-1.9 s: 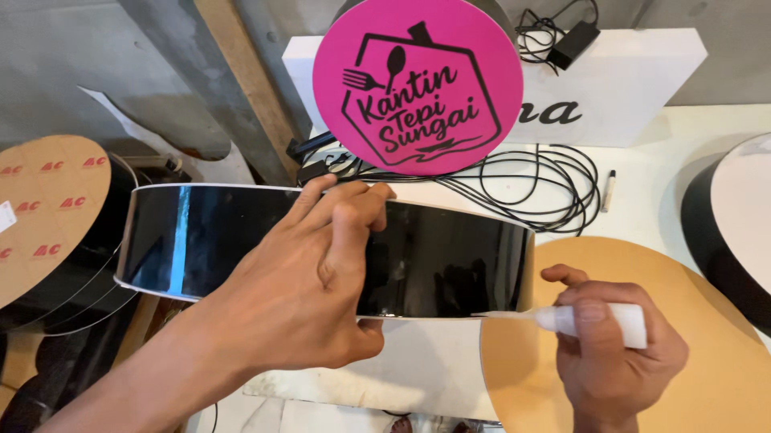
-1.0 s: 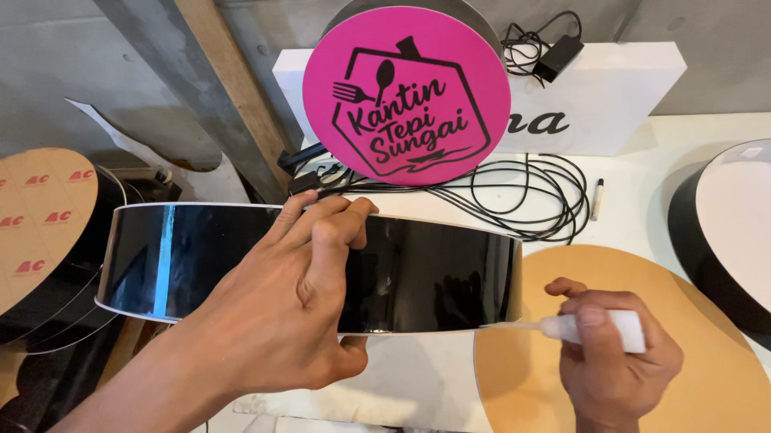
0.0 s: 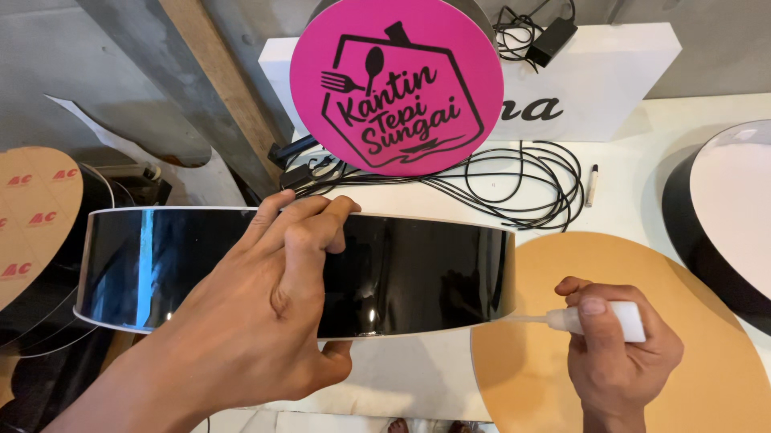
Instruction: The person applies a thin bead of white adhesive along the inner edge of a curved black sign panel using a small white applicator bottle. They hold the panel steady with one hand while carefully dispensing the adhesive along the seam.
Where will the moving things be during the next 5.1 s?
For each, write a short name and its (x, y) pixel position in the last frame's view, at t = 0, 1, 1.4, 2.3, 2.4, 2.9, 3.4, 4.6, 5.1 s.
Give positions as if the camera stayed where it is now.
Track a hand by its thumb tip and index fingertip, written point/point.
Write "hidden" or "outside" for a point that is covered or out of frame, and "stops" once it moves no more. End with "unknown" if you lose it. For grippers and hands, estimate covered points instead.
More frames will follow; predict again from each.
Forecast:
round black sign box with white rims: (296, 274) (301, 272) (301, 275) (308, 278) (309, 280) (307, 290) (285, 268) (330, 259) (335, 257)
small white glue bottle: (594, 321) (603, 313) (597, 309) (594, 306) (594, 305) (547, 217) (520, 223) (582, 265) (595, 305)
left hand: (345, 341)/(313, 258) (342, 337)/(321, 250) (343, 341)/(311, 255) (342, 340)/(310, 259) (346, 339)/(306, 268) (315, 349)/(274, 278) (356, 359)/(378, 215) (379, 352)/(428, 213) (348, 316)/(358, 252)
right hand: (594, 300)/(577, 305) (602, 292)/(585, 298) (597, 286)/(582, 295) (593, 282)/(580, 294) (592, 284)/(580, 293) (563, 208)/(550, 219) (537, 219)/(524, 216) (623, 258)/(586, 252) (586, 294)/(573, 292)

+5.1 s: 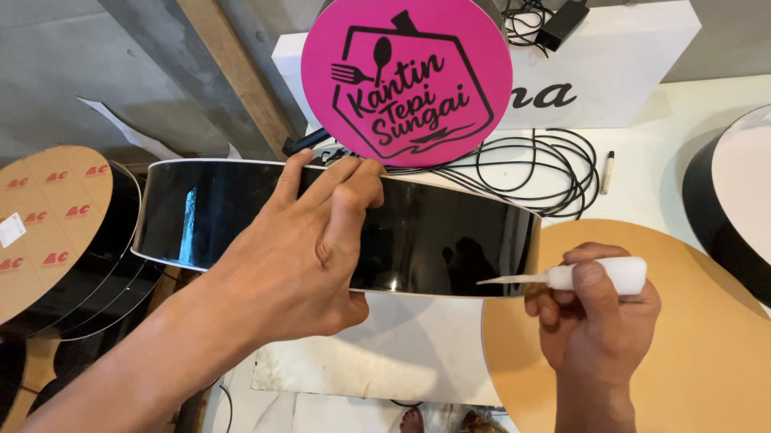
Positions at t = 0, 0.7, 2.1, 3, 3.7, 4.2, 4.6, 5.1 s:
small white glue bottle: (593, 277) (543, 292) (585, 300) (607, 303) (627, 299) (618, 295) (623, 293) (628, 289)
left hand: (352, 287)/(357, 221) (347, 282)/(355, 225) (343, 279)/(362, 218) (345, 282)/(354, 221) (340, 281)/(340, 225) (344, 283)/(343, 220) (335, 282)/(342, 217) (336, 274)/(350, 193)
right hand: (584, 266)/(572, 265) (544, 272)/(524, 271) (588, 278)/(569, 281) (614, 279)/(594, 289) (635, 277)/(614, 289) (623, 272)/(603, 287) (630, 270)/(612, 285) (635, 264)/(616, 280)

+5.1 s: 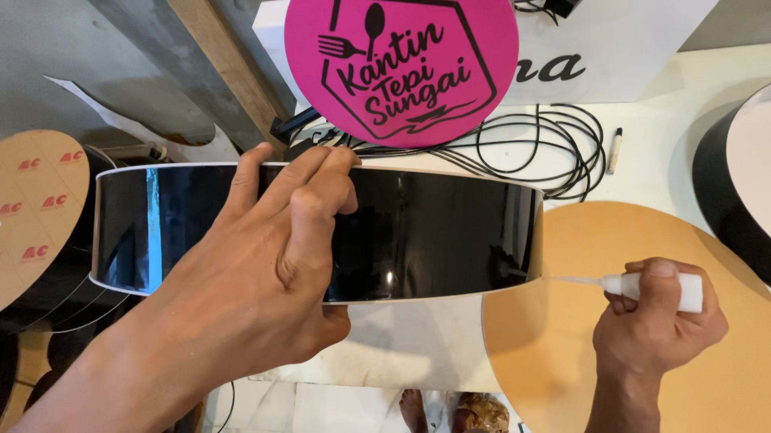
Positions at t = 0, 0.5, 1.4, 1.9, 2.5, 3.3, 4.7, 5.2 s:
round black sign box with white rims: (318, 233) (320, 233) (298, 227) (298, 216) (306, 226) (303, 222) stops
small white glue bottle: (651, 289) (641, 282) (566, 218) (549, 229) (621, 275) (617, 293) (638, 283) (635, 278)
left hand: (327, 288)/(340, 200) (327, 294)/(324, 202) (361, 314)/(388, 173) (327, 286)/(347, 141) (308, 303)/(320, 144) (318, 305)/(333, 141) (311, 301)/(330, 141) (309, 299)/(329, 140)
right hand: (660, 262)/(636, 277) (649, 253)/(626, 267) (586, 191)/(559, 207) (569, 205)/(544, 217) (648, 262)/(604, 256) (630, 270)/(598, 273) (648, 259)/(622, 274) (645, 254)/(622, 270)

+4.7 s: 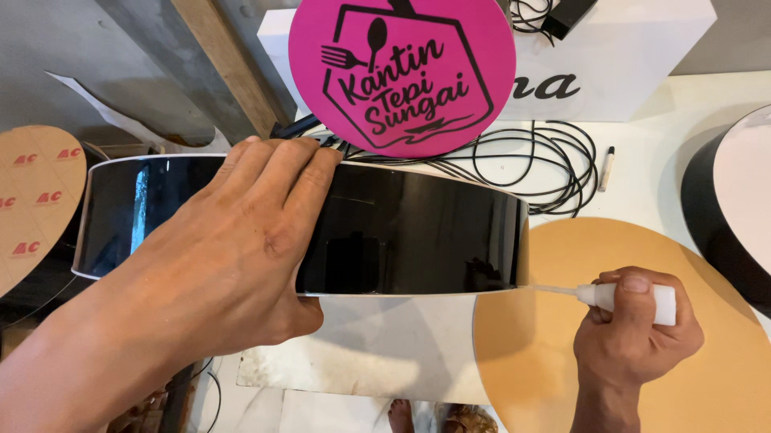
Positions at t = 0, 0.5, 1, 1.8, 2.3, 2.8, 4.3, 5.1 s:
round black sign box with white rims: (304, 226) (304, 226) (312, 226) (307, 220) (287, 211) (295, 229) (300, 202) (299, 198)
small white glue bottle: (624, 300) (622, 295) (623, 297) (556, 214) (537, 254) (562, 264) (561, 289) (572, 295)
left hand: (307, 307)/(333, 153) (306, 305)/(332, 152) (304, 302)/(329, 151) (263, 297)/(287, 136) (370, 304)/(401, 168) (285, 308)/(298, 151) (399, 282)/(413, 161) (400, 280)/(411, 158)
right hand: (634, 277)/(609, 290) (632, 271)/(610, 286) (636, 273)/(613, 286) (575, 195)/(553, 205) (558, 234)/(534, 243) (590, 242)/(558, 251) (577, 271)/(544, 266) (586, 278)/(556, 272)

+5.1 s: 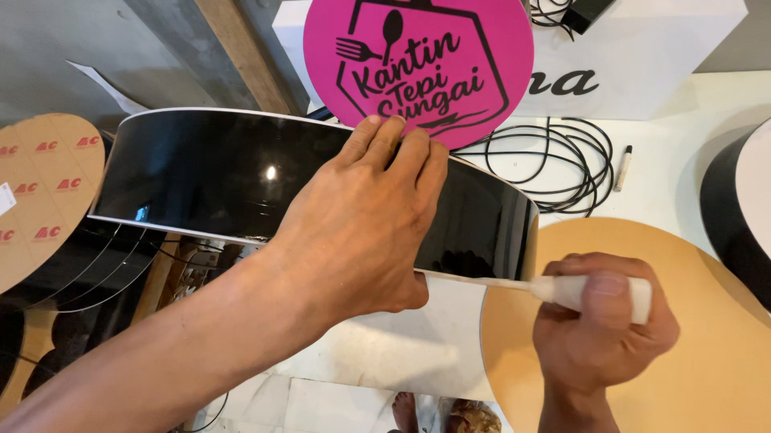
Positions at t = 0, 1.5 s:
small white glue bottle: (588, 293) (631, 309)
right hand: (604, 277)/(572, 270) (649, 287)/(619, 294)

